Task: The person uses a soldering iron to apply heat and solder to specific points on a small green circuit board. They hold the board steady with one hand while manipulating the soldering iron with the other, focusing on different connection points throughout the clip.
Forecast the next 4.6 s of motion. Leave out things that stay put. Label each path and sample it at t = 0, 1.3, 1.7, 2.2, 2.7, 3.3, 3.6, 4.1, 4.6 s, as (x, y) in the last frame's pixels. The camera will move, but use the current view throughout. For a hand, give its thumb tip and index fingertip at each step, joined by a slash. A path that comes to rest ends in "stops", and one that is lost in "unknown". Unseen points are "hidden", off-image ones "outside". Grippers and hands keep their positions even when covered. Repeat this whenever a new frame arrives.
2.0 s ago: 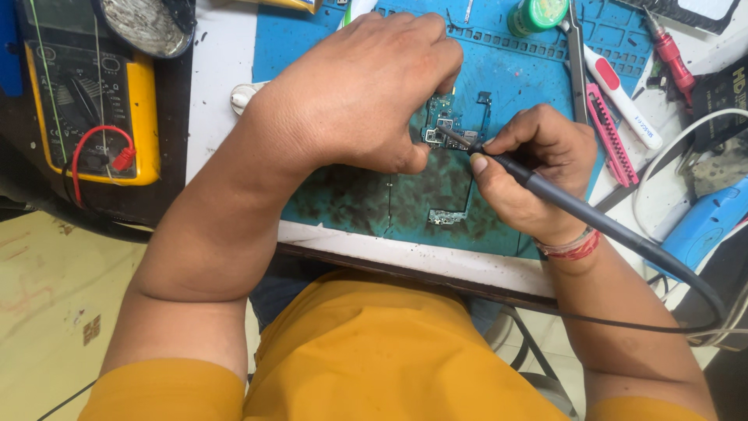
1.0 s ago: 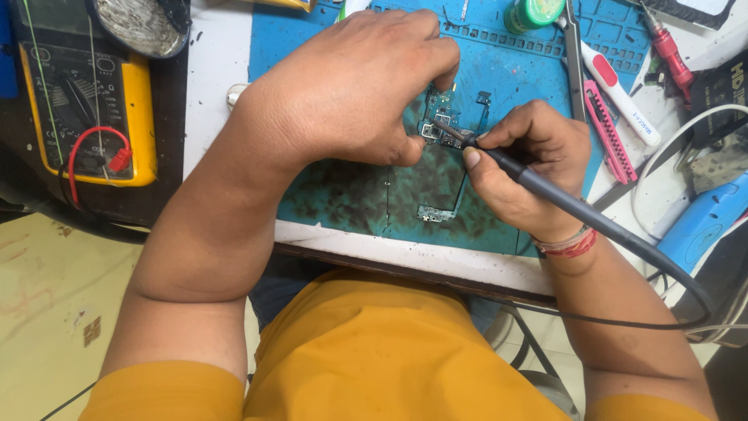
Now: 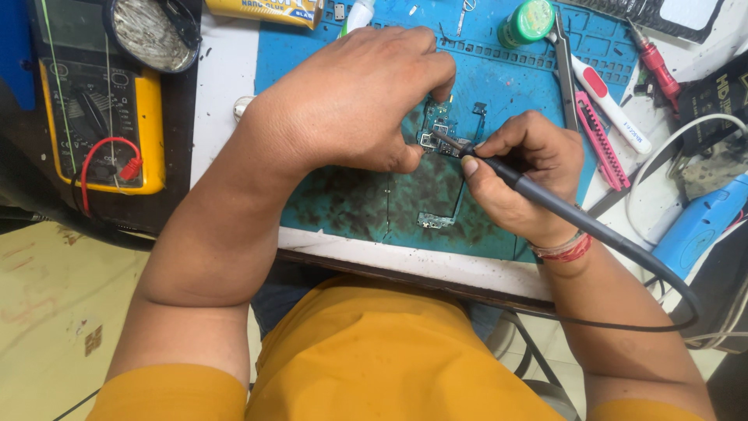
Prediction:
grey soldering iron: (529, 189) (530, 188) (530, 187) (529, 187) (529, 186) (529, 188) (543, 189) (563, 196) (548, 186)
small green circuit board: (446, 145) (447, 145) (447, 145) (447, 146) (447, 145) (447, 146) (444, 145) (432, 155) (431, 152)
left hand: (412, 156)/(432, 94) (413, 155)/(432, 94) (412, 155)/(433, 94) (412, 154)/(433, 94) (412, 154)/(433, 93) (412, 155)/(433, 94) (409, 155)/(433, 94) (408, 141)/(440, 86) (414, 158)/(413, 106)
right hand: (469, 159)/(490, 155) (471, 156)/(490, 154) (469, 155)/(490, 153) (470, 155)/(491, 152) (470, 153)/(491, 152) (469, 153)/(490, 151) (485, 158)/(507, 154) (505, 165)/(522, 168) (489, 154)/(508, 148)

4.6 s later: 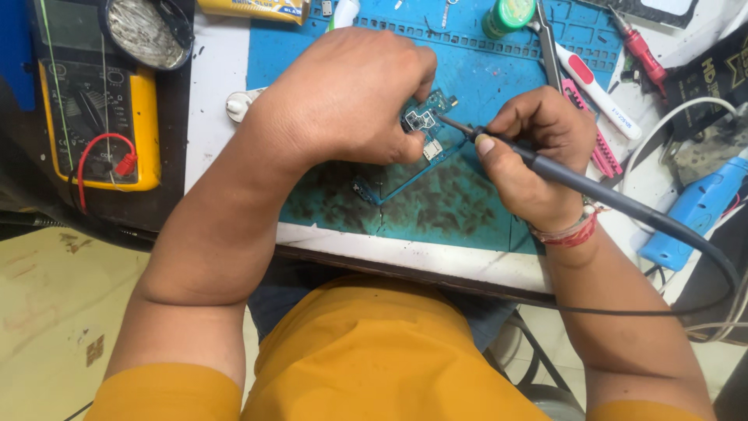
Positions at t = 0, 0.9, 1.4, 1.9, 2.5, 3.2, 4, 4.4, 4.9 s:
grey soldering iron: (547, 168) (531, 169) (531, 170) (530, 168) (531, 167) (531, 167) (536, 167) stops
left hand: (413, 146)/(410, 94) (405, 124)/(407, 101) stops
right hand: (487, 139)/(505, 133) (474, 141)/(493, 144) (475, 139)/(492, 138) (473, 140)/(491, 137) (474, 138)/(492, 137) (474, 139)/(492, 138) (477, 137)/(496, 141) stops

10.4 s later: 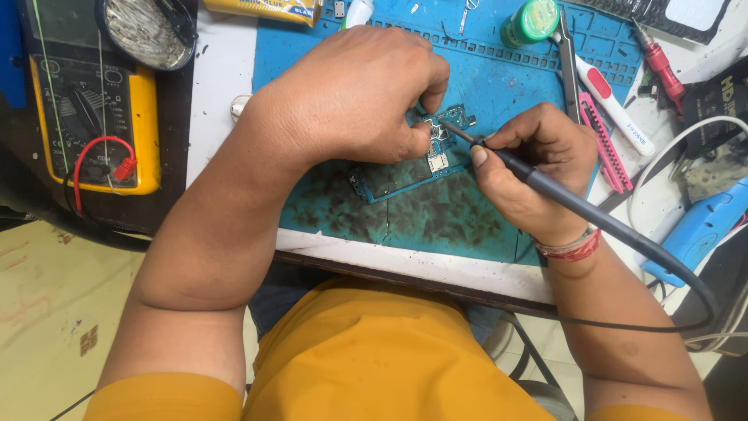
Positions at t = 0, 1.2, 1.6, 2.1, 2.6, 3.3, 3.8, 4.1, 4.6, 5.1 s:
grey soldering iron: (539, 181) (538, 183) (540, 183) (540, 181) (541, 181) (543, 180) (527, 170) (485, 166) (486, 176) (563, 179)
small green circuit board: (437, 151) (437, 152) (437, 152) (437, 152) (437, 152) (437, 151) (437, 152) (438, 149) (450, 138) (459, 150)
left hand: (415, 133)/(418, 105) (413, 134)/(417, 105) (414, 133)/(417, 106) (413, 134)/(417, 105) (416, 134)/(417, 105) (416, 135)/(418, 106) (416, 136)/(418, 107) (414, 136)/(419, 104) (408, 141)/(405, 127) (415, 122)/(427, 98)
right hand: (481, 149)/(500, 153) (479, 150)/(500, 152) (481, 150)/(500, 149) (482, 149)/(501, 149) (484, 149)/(503, 153) (484, 147)/(506, 152) (472, 134)/(503, 102) (419, 173)/(478, 99) (460, 151)/(464, 118) (517, 142)/(530, 120)

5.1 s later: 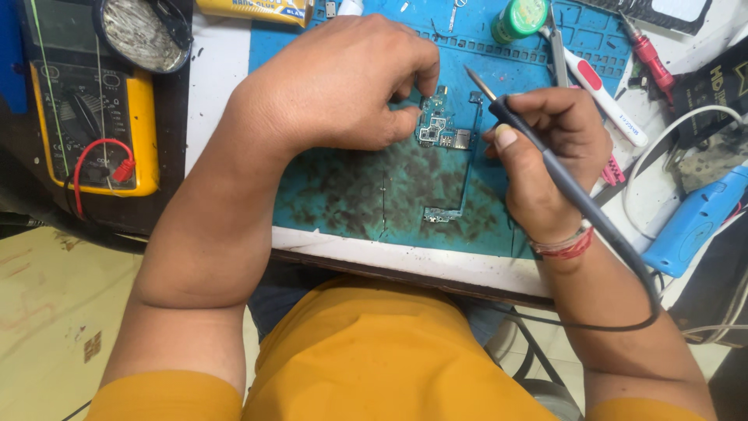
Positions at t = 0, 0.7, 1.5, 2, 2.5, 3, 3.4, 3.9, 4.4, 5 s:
grey soldering iron: (552, 164) (528, 176) (524, 178) stops
right hand: (506, 127)/(517, 105) (470, 147)/(488, 144) stops

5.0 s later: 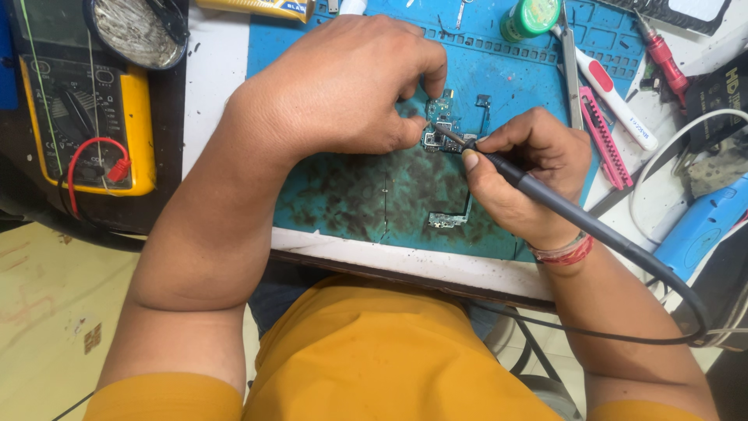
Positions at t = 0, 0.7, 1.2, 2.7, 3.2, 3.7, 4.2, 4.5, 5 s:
grey soldering iron: (529, 185) (528, 184) (527, 183) (570, 154) (594, 156) (588, 168) (547, 169) (547, 179) (542, 182)
small green circuit board: (449, 143) (449, 143) (448, 143) (449, 129) (422, 97) (416, 102) (429, 99) (426, 107) (424, 110)
left hand: (406, 122)/(422, 87) (407, 122)/(423, 87) (408, 125)/(422, 89) (412, 158)/(454, 82) (433, 132)/(386, 89) (408, 146)/(401, 78) (420, 145)/(419, 66) (418, 139)/(410, 84) (413, 133)/(418, 88)
right hand: (472, 153)/(493, 152) (470, 152)/(492, 152) (470, 151)/(492, 150) (545, 122)/(563, 82) (573, 113)/(595, 80) (550, 113)/(556, 96) (492, 130)/(512, 124) (485, 148)/(505, 147) (481, 153)/(503, 153)

